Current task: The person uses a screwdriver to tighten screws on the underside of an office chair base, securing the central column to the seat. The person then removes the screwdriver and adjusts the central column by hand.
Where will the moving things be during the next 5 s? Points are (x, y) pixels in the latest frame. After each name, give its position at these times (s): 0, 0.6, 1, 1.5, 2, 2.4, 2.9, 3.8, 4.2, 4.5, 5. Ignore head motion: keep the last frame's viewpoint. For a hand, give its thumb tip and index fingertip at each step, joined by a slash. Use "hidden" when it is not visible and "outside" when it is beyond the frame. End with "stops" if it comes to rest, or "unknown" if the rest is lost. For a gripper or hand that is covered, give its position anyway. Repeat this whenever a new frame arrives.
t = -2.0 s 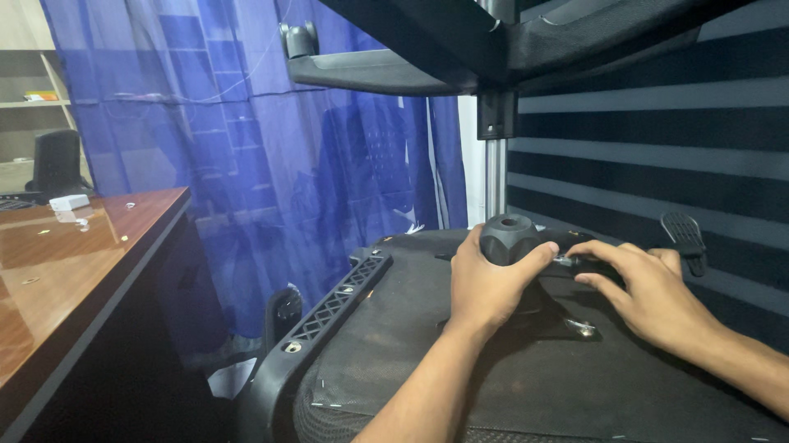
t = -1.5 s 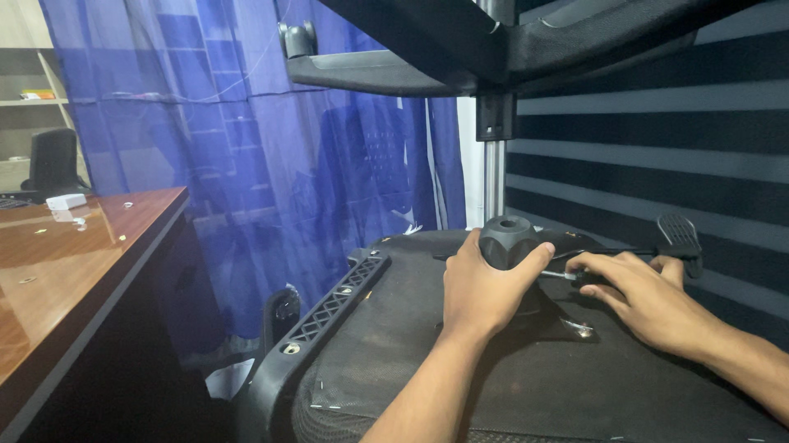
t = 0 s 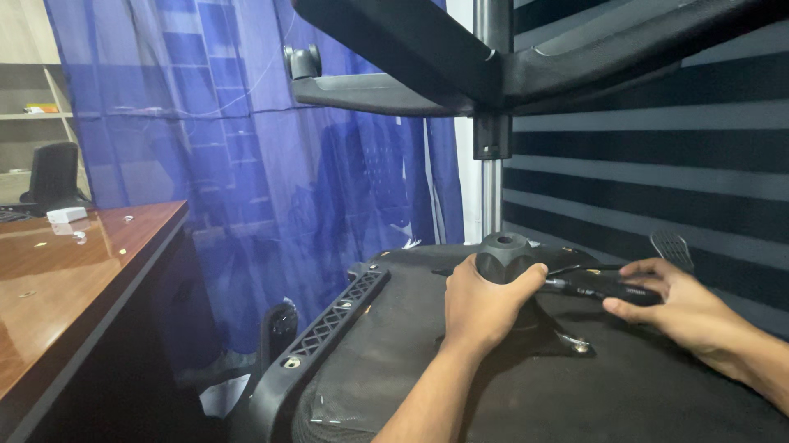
right hand: (601, 305)/(627, 284) (632, 270)/(617, 282) (638, 264)/(609, 277) (640, 267)/(614, 276) (644, 268)/(613, 276) (651, 256)/(613, 279) (642, 258)/(614, 276) (661, 266)/(636, 283) (652, 276)/(634, 290) (642, 260)/(622, 275) (638, 258)/(618, 279)

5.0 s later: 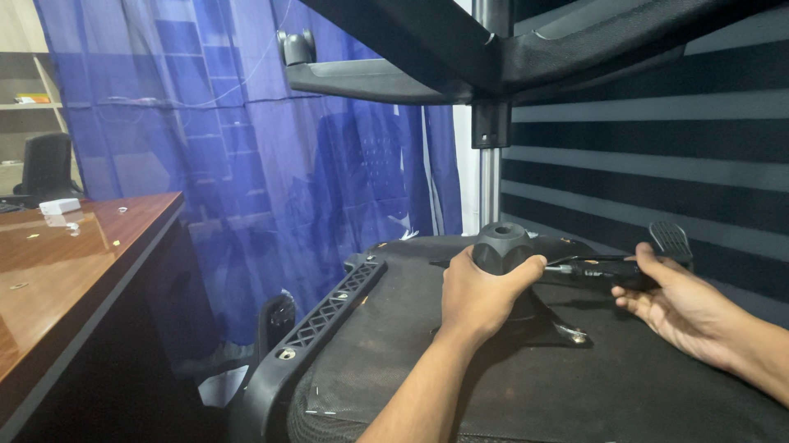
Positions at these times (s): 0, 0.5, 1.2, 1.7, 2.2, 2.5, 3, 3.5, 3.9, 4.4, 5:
black-handled screwdriver: (595, 271) (595, 270) (580, 294) (577, 292) (583, 257) (568, 285) (565, 293) hidden hidden hidden hidden
left hand: (541, 263)/(518, 266) (540, 265)/(516, 267) (543, 262)/(512, 257) (548, 254)/(503, 247) (526, 234)/(489, 230) (504, 229)/(486, 227) (509, 229)/(485, 227) (551, 279)/(489, 236) (546, 285)/(486, 230) (540, 275)/(496, 236) (538, 271)/(501, 238)
right hand: (641, 249)/(620, 270) (630, 259)/(614, 284) (591, 291)/(605, 289) (571, 308)/(572, 282) (596, 286)/(600, 276) (561, 294)/(571, 268) (562, 272)/(574, 260) (513, 251)/(516, 212) (479, 265)/(471, 242) (474, 259)/(475, 228) (476, 255)/(486, 223)

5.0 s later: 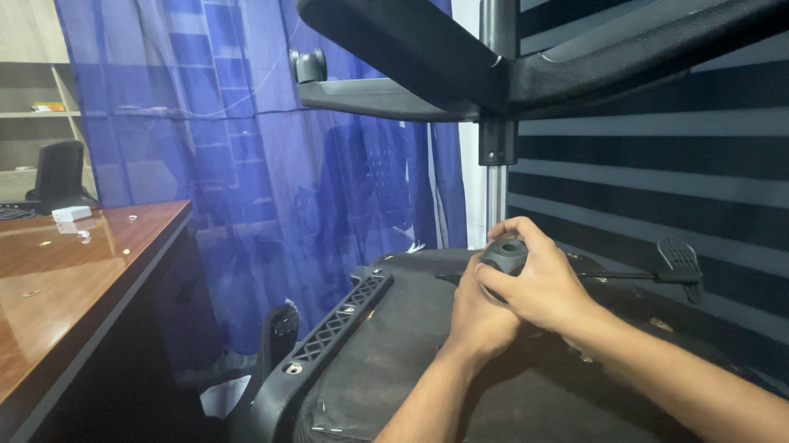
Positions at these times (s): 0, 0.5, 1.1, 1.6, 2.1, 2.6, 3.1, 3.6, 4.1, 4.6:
left hand: (544, 288)/(506, 254) (542, 287)/(503, 254) (552, 299)/(494, 243) (546, 285)/(492, 241) (532, 262)/(522, 237) (547, 285)/(506, 256) (545, 286)/(505, 252) (540, 293)/(497, 253) (508, 329)/(470, 265) (476, 319)/(447, 299)
right hand: (481, 271)/(492, 239) (479, 271)/(492, 245) (480, 273)/(479, 258) (477, 267)/(484, 252) (541, 257)/(535, 212) (521, 267)/(518, 244) (515, 258)/(521, 233) (528, 273)/(531, 263) (542, 285)/(541, 252) (549, 318)/(548, 287)

